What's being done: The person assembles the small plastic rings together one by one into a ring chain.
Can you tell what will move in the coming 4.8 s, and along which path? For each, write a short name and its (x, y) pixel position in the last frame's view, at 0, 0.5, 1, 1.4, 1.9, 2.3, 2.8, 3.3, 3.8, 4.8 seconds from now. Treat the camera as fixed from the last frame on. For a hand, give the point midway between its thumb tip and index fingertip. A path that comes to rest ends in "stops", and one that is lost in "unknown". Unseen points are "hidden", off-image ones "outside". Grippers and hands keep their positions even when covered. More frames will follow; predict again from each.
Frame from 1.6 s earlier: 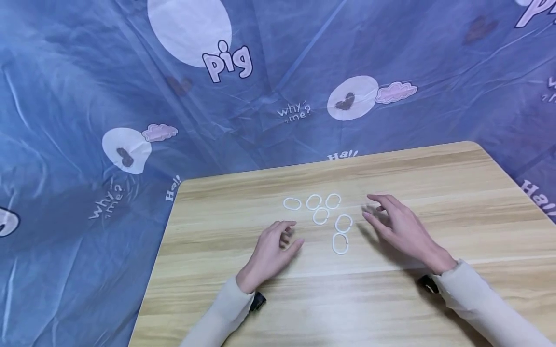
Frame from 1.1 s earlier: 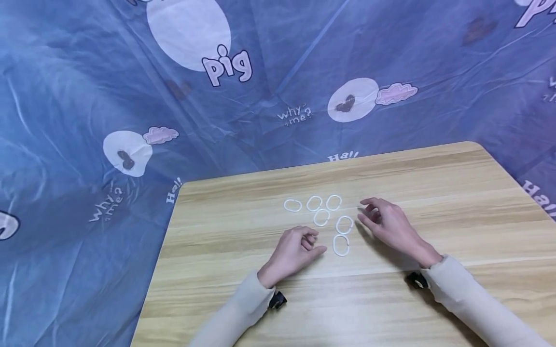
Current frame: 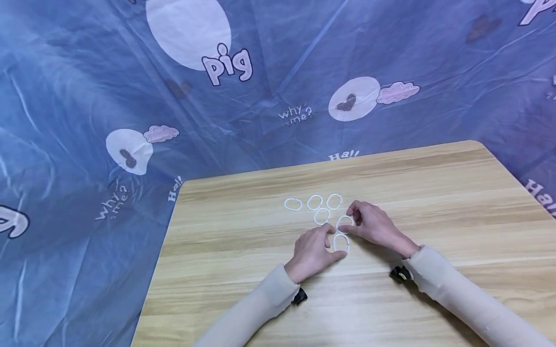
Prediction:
white plastic ring: (341, 245) (342, 244) (340, 245) (338, 241) (334, 238) (334, 239) (325, 238) (322, 236) (322, 239) (325, 239)
white plastic ring: (345, 225) (346, 224) (347, 225) (345, 223) (342, 220) (343, 222) (340, 223) (338, 226) (334, 230) (327, 232)
left hand: (348, 244) (349, 246) (347, 247) (344, 245) (342, 240) (338, 237) (330, 237) stops
right hand: (352, 224) (352, 225) (352, 226) (349, 224) (347, 216) (354, 218) (352, 219) (352, 224) (348, 229) (341, 232)

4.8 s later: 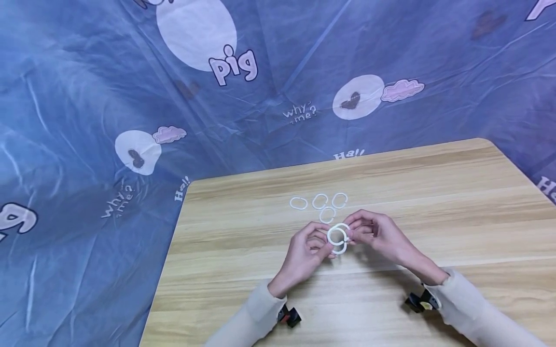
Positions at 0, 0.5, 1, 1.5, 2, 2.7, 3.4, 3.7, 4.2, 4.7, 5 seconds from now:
white plastic ring: (337, 242) (335, 246) (336, 253) (336, 256) (338, 257) (339, 259) (342, 259) (341, 257) (341, 258) (347, 252) (348, 251)
right hand: (354, 233) (356, 229) (354, 233) (352, 234) (349, 236) (357, 218) (357, 205) (352, 202) (348, 201) (349, 197) (353, 199)

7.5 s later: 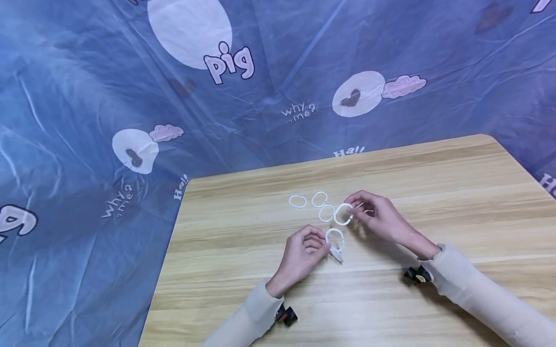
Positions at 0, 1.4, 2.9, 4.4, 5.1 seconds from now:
white plastic ring: (334, 240) (331, 237) (333, 238) (339, 247) (337, 252)
white plastic ring: (343, 214) (336, 228) (332, 233) (336, 233) (336, 238)
left hand: (335, 245) (332, 243) (334, 242) (333, 233) (335, 237)
right hand: (356, 209) (348, 224) (344, 229) (348, 226) (345, 230)

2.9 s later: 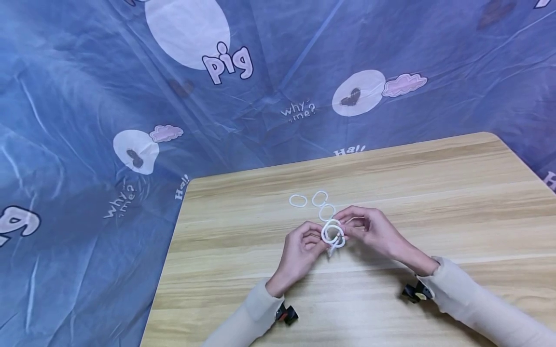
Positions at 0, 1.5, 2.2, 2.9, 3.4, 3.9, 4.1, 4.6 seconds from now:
white plastic ring: (333, 248) (338, 255) (335, 259) (329, 259) (331, 265) (329, 263) (327, 258) (337, 257)
white plastic ring: (334, 236) (339, 246) (337, 250) (333, 253) (333, 255) (332, 254) (331, 252) (336, 250)
right hand: (344, 227) (348, 224) (345, 229) (347, 225) (347, 211) (342, 213) (339, 212) (333, 211)

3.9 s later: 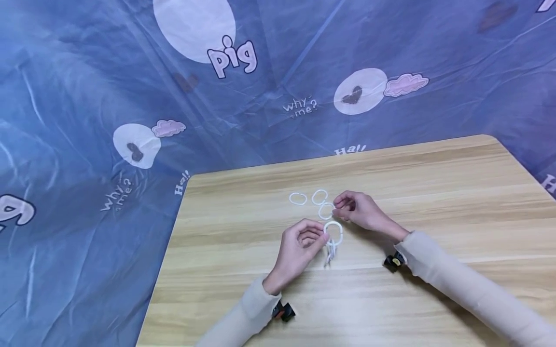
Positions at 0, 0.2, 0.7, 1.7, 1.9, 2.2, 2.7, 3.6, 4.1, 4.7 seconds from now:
white plastic ring: (327, 210) (327, 210) (329, 207) (337, 211) (337, 212) (337, 213) (340, 212) (340, 212) (336, 218) (334, 224)

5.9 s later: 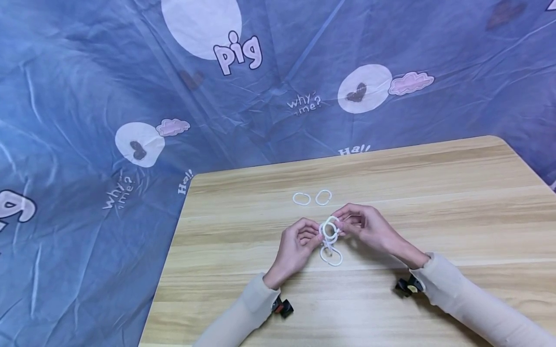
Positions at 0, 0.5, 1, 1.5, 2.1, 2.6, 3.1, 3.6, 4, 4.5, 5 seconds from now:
white plastic ring: (329, 246) (329, 245) (324, 243) (321, 236) (332, 237) (331, 238) (333, 237) (332, 236) (331, 239) stops
white plastic ring: (328, 233) (329, 233) (325, 229) (324, 226) (329, 225) (330, 224) (330, 223) (330, 221) (326, 225) stops
white plastic ring: (331, 228) (331, 228) (330, 217) (329, 210) (328, 211) (327, 214) (325, 211) (322, 210) (319, 212) stops
left hand: (329, 236) (330, 236) (326, 230) (323, 225) (325, 213) (327, 214) (325, 213) (323, 214) (320, 217) stops
right hand: (342, 225) (341, 226) (342, 214) (340, 206) (338, 207) (335, 208) (339, 196) (338, 191) (335, 191) (329, 193) (327, 196)

